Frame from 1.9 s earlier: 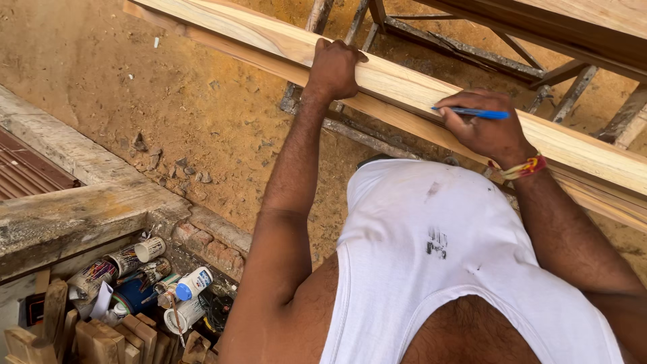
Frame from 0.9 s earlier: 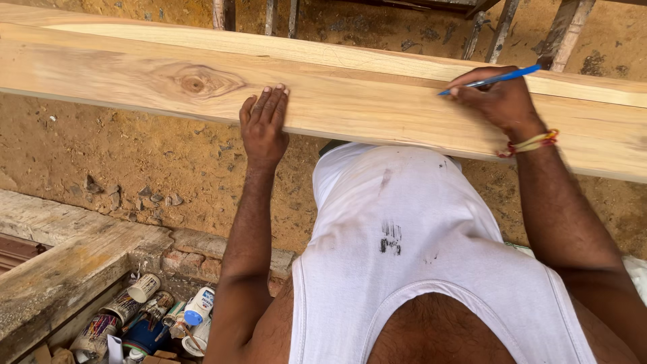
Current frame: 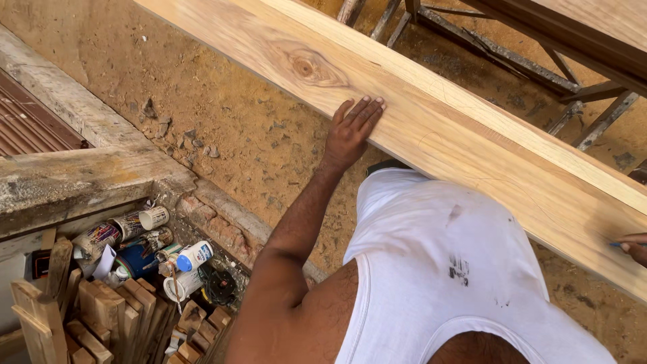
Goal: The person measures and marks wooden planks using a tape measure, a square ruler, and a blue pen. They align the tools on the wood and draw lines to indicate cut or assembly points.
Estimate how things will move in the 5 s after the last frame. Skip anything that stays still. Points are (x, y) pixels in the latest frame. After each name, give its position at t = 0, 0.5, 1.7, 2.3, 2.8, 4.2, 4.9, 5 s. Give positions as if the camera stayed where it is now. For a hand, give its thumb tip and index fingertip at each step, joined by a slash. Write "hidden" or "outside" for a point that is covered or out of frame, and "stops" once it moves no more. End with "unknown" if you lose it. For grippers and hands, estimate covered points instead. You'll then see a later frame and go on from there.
blue pen: (619, 245) (625, 230) (611, 110) (606, 105) (608, 107) (606, 122) outside outside
long pale wooden plank with a knot: (435, 136) (449, 124) (468, 69) (464, 74) (474, 77) (511, 73) stops
left hand: (363, 122)/(381, 104) (361, 100)/(380, 81) (370, 38)/(381, 29) (426, 42)/(406, 35) (428, 32)/(402, 47) (460, 113)/(460, 69) (446, 149)/(477, 108) (446, 152)/(464, 111)
right hand: (593, 208)/(590, 199) (588, 233)/(613, 198) (583, 127)/(597, 91) (560, 102)/(585, 101) (563, 102)/(591, 103) (577, 114)/(613, 94) outside outside

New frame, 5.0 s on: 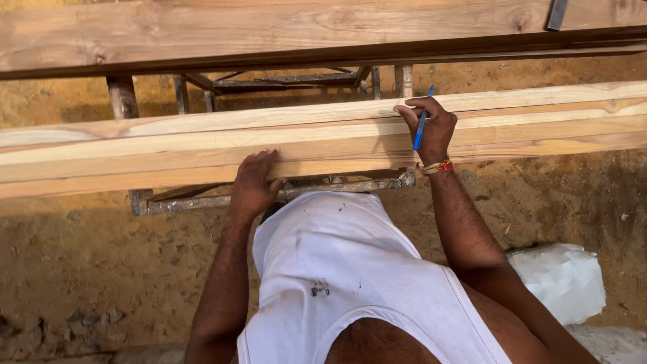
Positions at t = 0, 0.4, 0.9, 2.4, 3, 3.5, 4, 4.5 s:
blue pen: (423, 119) (295, 158) (284, 179) (229, 244) (239, 252) (254, 226) (294, 289) (369, 195)
left hand: (283, 186)/(274, 150) (219, 278)/(205, 272) (236, 327)/(237, 325) (270, 317)/(275, 319) (274, 323)/(280, 325) (242, 306)/(241, 303) (291, 325)/(292, 328) (282, 352)/(284, 354)
right hand: (399, 108)/(408, 104) (274, 155)/(270, 153) (262, 185)/(264, 183) (223, 251)/(217, 256) (236, 265)/(224, 259) (255, 240)/(246, 235) (288, 313)/(283, 298) (356, 203)/(356, 205)

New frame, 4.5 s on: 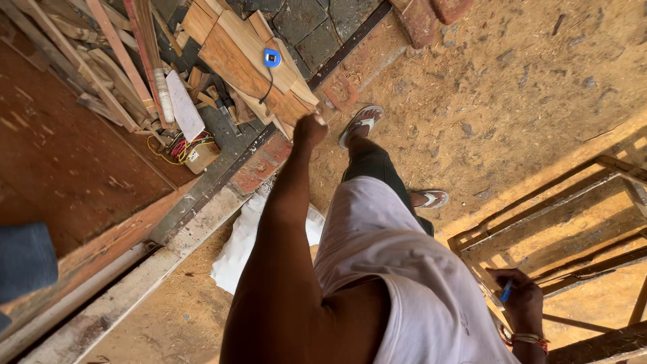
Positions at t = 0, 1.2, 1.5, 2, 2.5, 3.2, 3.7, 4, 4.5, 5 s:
blue pen: (506, 292) (527, 226) (550, 238) hidden hidden outside (646, 204) outside (615, 280) outside
blue and white tape measure: (271, 59) outside outside outside outside outside outside outside outside outside
left hand: (330, 120)/(323, 118) (505, 222)/(529, 201) (530, 214)/(553, 209) outside outside outside outside outside outside outside
right hand: (497, 272)/(492, 269) (509, 216)/(527, 200) (535, 221)/(548, 214) (574, 278)/(586, 276) (616, 281)/(619, 281) outside outside outside (622, 267)/(624, 271) outside

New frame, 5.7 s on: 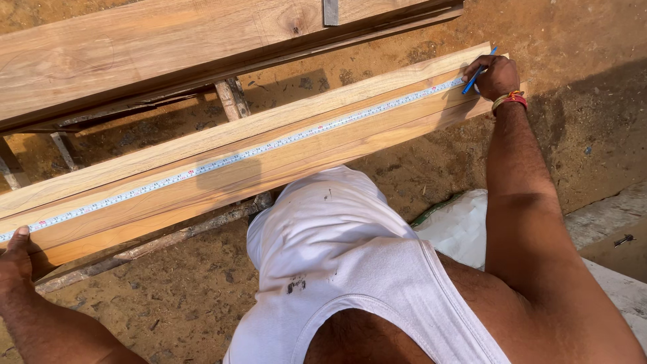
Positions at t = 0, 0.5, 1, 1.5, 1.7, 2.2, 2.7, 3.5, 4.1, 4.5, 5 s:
blue pen: (478, 72) (489, 66) (486, 67) (485, 70) (483, 71) (469, 74) (469, 79) (409, 177) (440, 193) (510, 151) (491, 125)
blue and white tape measure: (477, 78) (482, 73) (478, 73) (477, 76) (477, 77) (478, 77) (478, 79) (411, 175) (442, 189) (505, 156) (492, 120)
long pale wooden plank with a knot: (121, 169) (121, 169) (121, 169) (121, 169) (121, 169) (121, 169) (121, 169) (121, 169) (127, 189) (189, 172) (264, 154)
left hand: (26, 229)/(18, 249) (21, 237)/(28, 254) (21, 236)/(30, 253) (23, 240)/(27, 257) (23, 239)/(26, 256) (23, 238)/(21, 256) (21, 239)/(17, 256) (96, 257)/(28, 262) (283, 162)/(263, 129) (356, 129)/(334, 112) (375, 148)/(352, 129)
right hand: (462, 79)/(466, 75) (477, 73)/(478, 70) (474, 76)/(476, 72) (476, 75)/(477, 73) (471, 76)/(478, 74) (476, 67)/(493, 57) (476, 71)/(484, 67) (394, 181)/(392, 175) (426, 198)/(426, 191) (489, 154)/(485, 151) (473, 127)/(467, 123)

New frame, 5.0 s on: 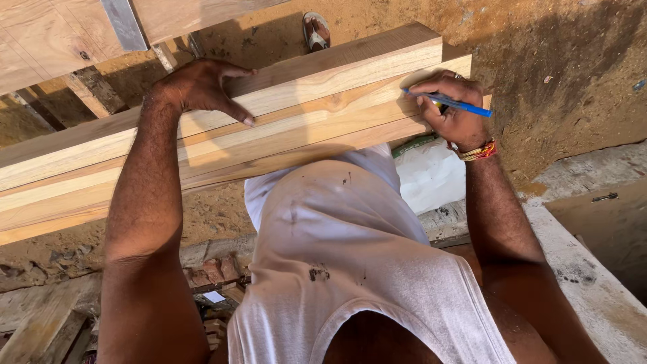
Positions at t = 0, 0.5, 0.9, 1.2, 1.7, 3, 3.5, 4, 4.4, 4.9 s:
blue pen: (449, 102) (458, 116) (456, 118) (451, 114) (447, 108) (339, 125) (468, 153) (479, 167) (463, 171) (453, 174)
blue and white tape measure: (441, 104) (446, 111) (445, 111) (440, 106) hidden (342, 133) (317, 144) (317, 144) (261, 157) (190, 183)
metal try square: (124, 24) (124, 24) (124, 24) (124, 24) (124, 24) outside outside (433, 147) (413, 143) (400, 148)
long pale wooden plank with a knot: (71, 154) (87, 135) (85, 141) (83, 146) (76, 144) outside stops
left hand: (252, 128)/(246, 74) (257, 114)/(254, 76) (259, 119)/(257, 77) (260, 120)/(255, 76) (262, 115)/(253, 66) outside (258, 22)/outside (389, 135)/(390, 106) (282, 161)/(280, 150) (254, 172)/(248, 150)
right hand: (421, 99)/(414, 90) (427, 106)/(422, 99) (427, 108)/(421, 100) (422, 102)/(420, 94) (421, 96)/(419, 85) (322, 139)/(319, 113) (457, 144)/(447, 121) (446, 176)/(433, 139) (427, 165)/(422, 147) (422, 167)/(415, 151)

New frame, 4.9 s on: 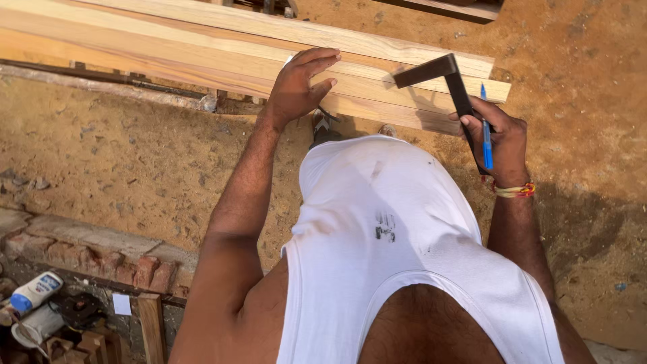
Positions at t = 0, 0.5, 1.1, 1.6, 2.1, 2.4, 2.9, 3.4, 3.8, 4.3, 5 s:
blue pen: (485, 129) (450, 115) (476, 145) (502, 115) (486, 50) (465, 120) (486, 48) (507, 93) (468, 125) (504, 107) (489, 120)
blue and white tape measure: (290, 63) (312, 45) stops
metal try square: (455, 86) (441, 67) (455, 54) (458, 53) (456, 51) (458, 51) (458, 51) (466, 42) (416, 98) (436, 91) (445, 84)
left hand: (333, 86)/(340, 66) (405, 61)/(420, 31) (436, 31)/(447, 8) (436, 27)/(451, 5) (435, 25)/(448, 2) (435, 27)/(450, 4) (435, 27)/(450, 2) (436, 25)/outside (393, 98)/(404, 92) (398, 120)/(409, 116) (406, 121)/(418, 112)
right hand: (463, 116)/(462, 100) (427, 114)/(438, 99) (465, 131)/(469, 125) (494, 95)/(490, 93) (477, 42)/(478, 32) (458, 110)/(457, 102) (468, 62)/(472, 67) (500, 75)/(505, 65) (450, 114)/(458, 103) (486, 95)/(504, 84) (476, 112)/(485, 101)

